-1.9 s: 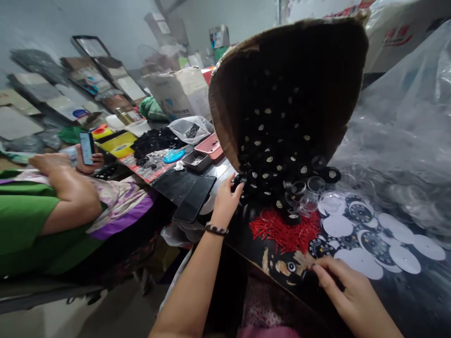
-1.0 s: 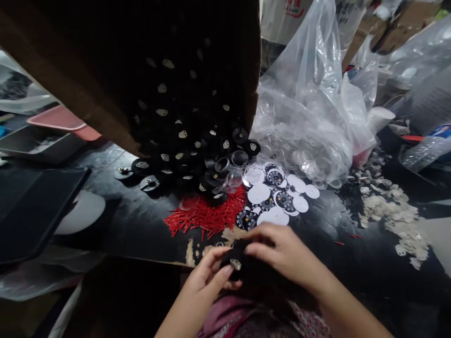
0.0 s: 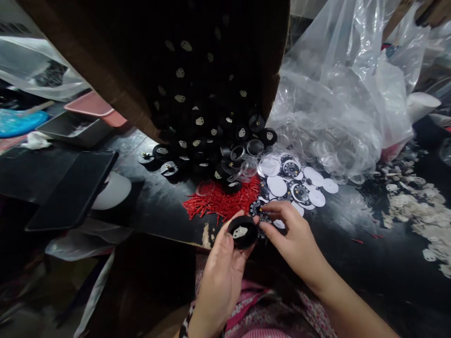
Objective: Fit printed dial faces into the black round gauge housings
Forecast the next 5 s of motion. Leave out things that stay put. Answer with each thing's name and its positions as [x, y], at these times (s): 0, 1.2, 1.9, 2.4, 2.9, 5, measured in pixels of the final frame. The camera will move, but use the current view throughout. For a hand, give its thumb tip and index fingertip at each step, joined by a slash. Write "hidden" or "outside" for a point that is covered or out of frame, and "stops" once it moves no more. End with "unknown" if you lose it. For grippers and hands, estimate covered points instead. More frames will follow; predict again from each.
black round gauge housing: [242, 232] [254, 245] [218, 231] [228, 225] [241, 221] [259, 219]
black printed dial face: [259, 212] [256, 245] [219, 231] [230, 225] [242, 221] [260, 220]
small red gauge needle: hidden hidden hidden [246, 222] [245, 230] [260, 221]
left hand: [226, 228]/[235, 216] [255, 249]/[255, 232] [218, 230]/[219, 220] [226, 227]/[225, 216] [238, 224]/[235, 207] [250, 219]/[251, 208]
right hand: [262, 223]/[260, 214] [265, 243]/[257, 233] [247, 213]/[251, 216] [250, 222]/[251, 223] [254, 229]/[252, 235] [305, 163]/[299, 157]

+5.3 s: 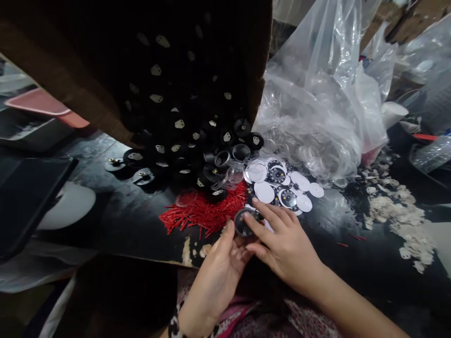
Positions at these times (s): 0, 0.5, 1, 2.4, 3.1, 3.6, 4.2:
black round gauge housing: [245, 223] [260, 244] [139, 293] hidden hidden hidden hidden
clear round gauge cover: [245, 222] [260, 243] [139, 293] hidden hidden hidden hidden
black round gauge housing: hidden hidden hidden [231, 229] [250, 233] [251, 242] [203, 253]
black printed dial face: hidden hidden hidden [274, 208] [256, 235] [253, 243] [204, 252]
left hand: [239, 217]/[250, 214] [266, 245]/[265, 226] [141, 306]/[138, 281] [215, 223]/[236, 213] [246, 241]/[244, 221] [252, 249]/[251, 228] [203, 253]/[201, 241]
right hand: [249, 245]/[245, 218] [265, 213]/[266, 237] [262, 219]/[261, 235] [284, 213]/[274, 205] [261, 228]/[261, 226] [258, 236]/[266, 235] [234, 222]/[237, 223]

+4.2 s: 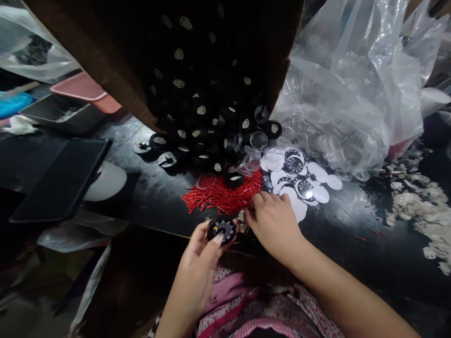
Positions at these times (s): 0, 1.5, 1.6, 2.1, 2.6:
black round gauge housing: [222, 232] [249, 225] [249, 226] [254, 224] [263, 222]
black printed dial face: [223, 231] [251, 229] [252, 231] [255, 225] [264, 224]
small red gauge needle: hidden [256, 232] [255, 234] [259, 227] [270, 224]
left hand: [223, 231]/[220, 221] [253, 231]/[252, 218] [252, 234]/[252, 220] [255, 232]/[253, 212] [258, 228]/[256, 213]
right hand: [250, 207]/[253, 208] [263, 231]/[265, 240] [263, 235]/[265, 245] [266, 229]/[259, 227] [279, 216]/[277, 219]

